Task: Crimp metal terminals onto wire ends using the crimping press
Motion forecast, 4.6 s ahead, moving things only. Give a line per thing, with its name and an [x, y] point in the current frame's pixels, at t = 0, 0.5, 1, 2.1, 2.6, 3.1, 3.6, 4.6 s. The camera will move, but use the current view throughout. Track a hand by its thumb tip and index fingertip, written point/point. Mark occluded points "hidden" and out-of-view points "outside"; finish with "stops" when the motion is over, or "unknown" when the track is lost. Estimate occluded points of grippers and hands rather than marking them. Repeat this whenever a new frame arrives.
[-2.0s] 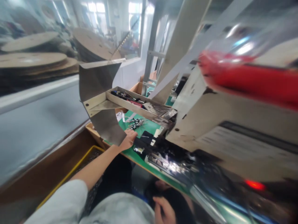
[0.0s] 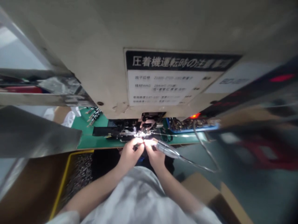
left hand: [143, 144]/[144, 143] [141, 145]/[144, 144] [141, 143]/[144, 142] [141, 143]/[145, 140] [141, 142]/[144, 138] [142, 143]/[144, 139] [141, 142]/[143, 137] [142, 143]/[144, 140]
right hand: [146, 142]/[146, 142] [145, 141]/[145, 139] [144, 140]/[142, 136] [146, 140]/[144, 137] [145, 139]/[144, 136] [145, 140]/[144, 138] [145, 139]/[143, 136] [144, 141]/[144, 140]

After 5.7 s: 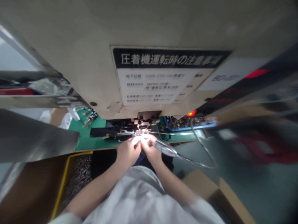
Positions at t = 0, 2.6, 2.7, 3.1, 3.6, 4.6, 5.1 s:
short multi-wire cable: [141, 138] [218, 105] [217, 107] hidden hidden hidden hidden
short multi-wire cable: hidden hidden hidden hidden [86, 112] [120, 155] [124, 153]
left hand: [138, 142]/[141, 138] [122, 163]/[125, 159] [116, 161]/[119, 158] [93, 132]/[95, 123] [93, 114]/[94, 115] [119, 157]/[125, 156] [121, 156]/[127, 154]
right hand: [142, 139]/[141, 137] [222, 100]/[219, 100] [220, 103]/[217, 103] unknown

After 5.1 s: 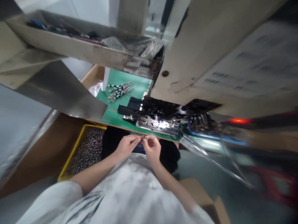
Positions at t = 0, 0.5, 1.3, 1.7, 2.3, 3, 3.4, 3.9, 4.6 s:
short multi-wire cable: [142, 138] [159, 135] [161, 131] [163, 129] stops
left hand: [140, 139]/[144, 140] [157, 140]/[160, 136] [159, 134]/[161, 135] [159, 133]/[162, 132] stops
right hand: [144, 140]/[145, 138] [158, 139]/[159, 140] [164, 133]/[163, 132] [164, 131]/[164, 127] [164, 130]/[163, 126] [163, 131]/[163, 128] [165, 130]/[164, 129] [165, 131]/[164, 128] [165, 130]/[164, 126]

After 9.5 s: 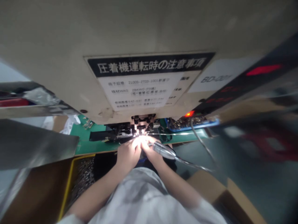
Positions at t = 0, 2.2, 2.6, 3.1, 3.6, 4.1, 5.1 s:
short multi-wire cable: hidden hidden [90, 116] [98, 136] [109, 161] [128, 153] [139, 140]
left hand: [138, 143]/[141, 141] [89, 140]/[92, 133] [95, 118]/[97, 118] unknown

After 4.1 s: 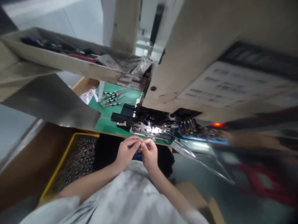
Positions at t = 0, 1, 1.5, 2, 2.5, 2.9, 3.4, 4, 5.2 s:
short multi-wire cable: [142, 142] [155, 134] stops
left hand: [140, 142]/[142, 144] [152, 138]/[155, 136] [152, 137]/[155, 136] [151, 137]/[154, 136] [153, 138]/[155, 138] [152, 138]/[154, 137] [151, 137]/[154, 136] [151, 138]/[154, 136] [153, 138]/[155, 137]
right hand: [142, 143]/[143, 145] [158, 137]/[158, 132] [158, 136]/[157, 132] [157, 136]/[158, 136] [157, 136]/[157, 136] [155, 136]/[155, 132] [156, 135]/[155, 132] stops

